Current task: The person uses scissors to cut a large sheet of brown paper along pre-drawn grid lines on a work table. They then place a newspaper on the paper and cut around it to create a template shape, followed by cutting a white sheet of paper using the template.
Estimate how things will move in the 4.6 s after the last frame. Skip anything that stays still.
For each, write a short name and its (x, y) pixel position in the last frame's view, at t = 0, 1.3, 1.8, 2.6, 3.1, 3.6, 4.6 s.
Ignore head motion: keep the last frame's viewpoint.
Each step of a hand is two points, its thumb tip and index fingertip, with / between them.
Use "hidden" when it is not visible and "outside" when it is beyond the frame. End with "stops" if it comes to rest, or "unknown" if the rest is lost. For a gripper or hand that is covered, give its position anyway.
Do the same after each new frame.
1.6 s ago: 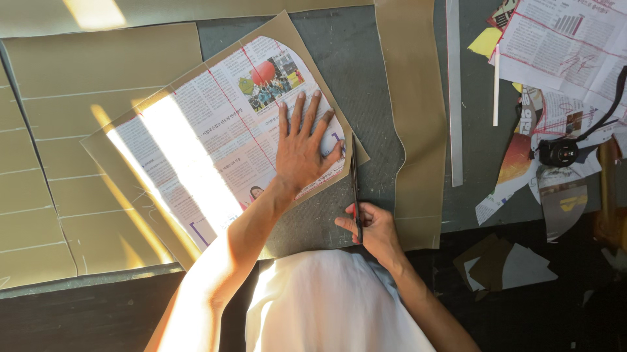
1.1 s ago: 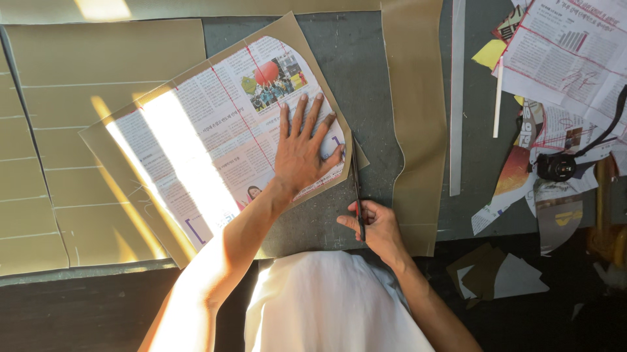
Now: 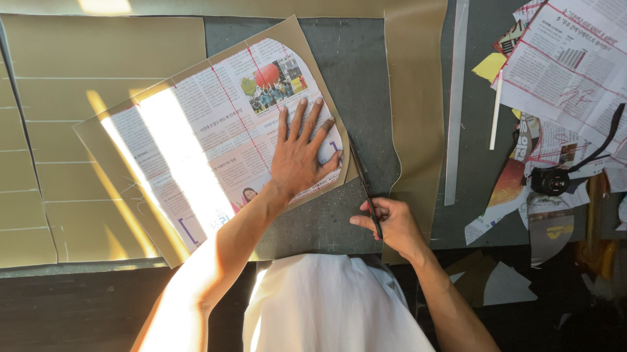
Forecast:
scissors with red and black handles: (369, 198) (474, 177) (480, 193) stops
newspaper template with colour photos: (221, 139) (226, 147) (295, 180) (345, 178) (354, 188) (424, 145) (442, 143)
left hand: (339, 154)/(331, 120) (326, 149)/(330, 116) (370, 183)/(378, 153) (269, 191)/(248, 161) (270, 179)/(248, 140) (324, 144)/(330, 135) (397, 186)/(368, 160)
right hand: (353, 222)/(362, 215) (452, 208)/(490, 181) (362, 223)/(369, 186) (432, 204)/(452, 190) (441, 216)/(464, 198) (526, 189)/(542, 165) (455, 228)/(470, 155)

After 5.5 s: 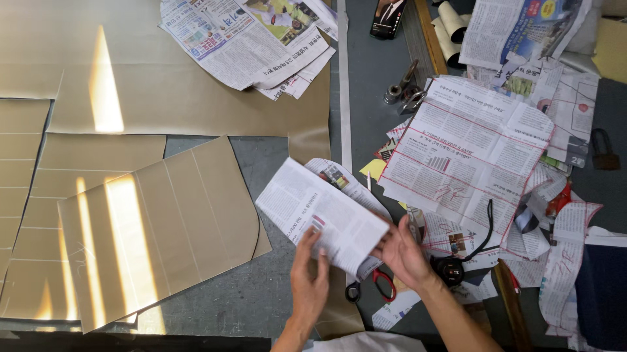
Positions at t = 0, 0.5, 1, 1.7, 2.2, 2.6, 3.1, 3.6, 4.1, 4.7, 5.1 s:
newspaper template with colour photos: (323, 215) (322, 214) (318, 223) (303, 228) (305, 231) (331, 223) outside (603, 115) (601, 112) (505, 98) outside
left hand: (324, 251)/(319, 232) (311, 257)/(312, 260) (300, 243)/(307, 235) (299, 246)/(297, 234) (278, 242)/(275, 233) (287, 247)/(278, 235) (218, 258)/(203, 241) (225, 260)/(216, 245) (226, 258)/(220, 242) (225, 259)/(221, 241) (358, 172)/(354, 152)
right hand: (406, 217)/(368, 213) (347, 250)/(343, 241) (357, 272)/(351, 259) (358, 254)/(350, 243) (376, 235)/(370, 234) (384, 231)/(381, 211) outside (560, 157)/(587, 149) (569, 151)/(597, 142) (513, 166)/(517, 160) outside

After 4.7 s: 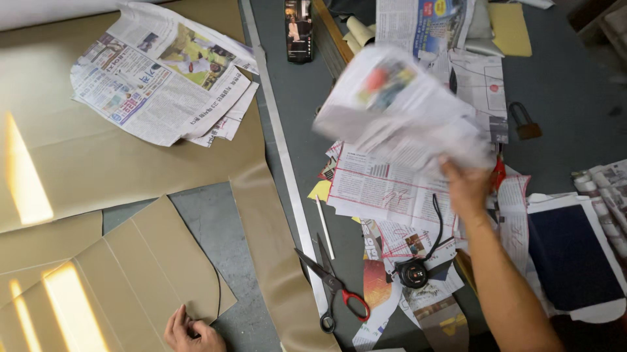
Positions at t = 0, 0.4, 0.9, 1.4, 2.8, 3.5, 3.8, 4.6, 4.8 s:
newspaper template with colour photos: (402, 112) (560, 56) (558, 45) (476, 96) (428, 124) stops
brown lined sheet with white backing: (113, 293) (113, 293) (113, 293) (113, 293) (113, 293) (94, 320) (128, 310) (136, 301) (143, 322)
newspaper template with red lines and bar chart: (397, 178) (397, 178) (409, 165) (370, 187) (397, 184) stops
left hand: (191, 324)/(181, 307) (302, 202)/(293, 184) (360, 142)/(340, 133) (320, 175)/(315, 168) outside/(171, 348) outside outside outside outside
right hand: (443, 161)/(445, 154) (541, 117)/(569, 94) (548, 101)/(574, 81) (482, 135)/(508, 118) (203, 335)/(194, 318) (193, 343)/(186, 333) outside outside/(190, 336) outside

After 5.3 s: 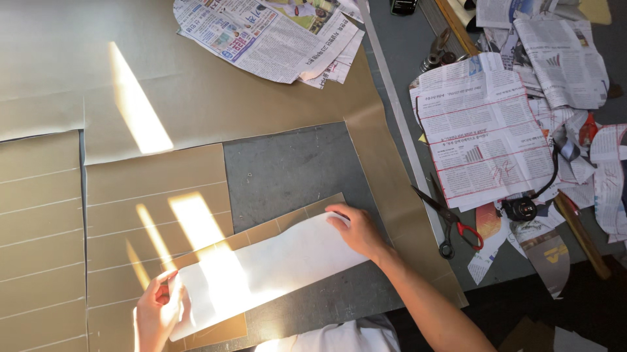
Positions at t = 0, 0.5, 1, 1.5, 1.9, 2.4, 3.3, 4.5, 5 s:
brown lined sheet with white backing: (260, 269) (284, 255) (278, 255) (283, 255) (278, 256) (270, 262) (267, 260) (265, 258) (262, 261)
left hand: (179, 286)/(174, 274) (180, 288)/(161, 282) (169, 270)/(160, 269) (174, 270)/(162, 268) (173, 269)/(164, 268) (173, 277)/(163, 270) (172, 279)/(163, 271) (347, 227)/(337, 212) (343, 227)/(337, 210)
right hand: (329, 220)/(327, 210) (331, 219)/(331, 206) (325, 209)/(332, 202) (329, 208)/(335, 201) (327, 207)/(334, 201) (326, 207)/(332, 202) (327, 207)/(334, 201) (350, 195)/(350, 190) (458, 244)/(461, 232)

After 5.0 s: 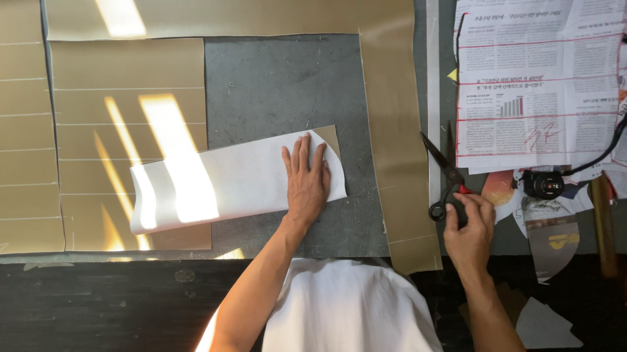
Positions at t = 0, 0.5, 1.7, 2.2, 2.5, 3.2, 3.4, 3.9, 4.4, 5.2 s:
scissors with red and black handles: (454, 178) (453, 180) (406, 205) (367, 228) (360, 218) (358, 216) (360, 215) (363, 210) (368, 202) (362, 183)
left hand: (324, 164)/(322, 144) (326, 166)/(322, 144) (340, 173)/(323, 144) (329, 173)/(320, 143) stops
right hand: (449, 207)/(457, 195) (448, 217)/(461, 188) (393, 246)/(390, 220) (367, 266)/(366, 250) (353, 252)/(355, 239) (346, 246)/(354, 236) (349, 247)/(358, 237) (354, 240)/(362, 230) (360, 234)/(368, 225) (362, 218)/(366, 205)

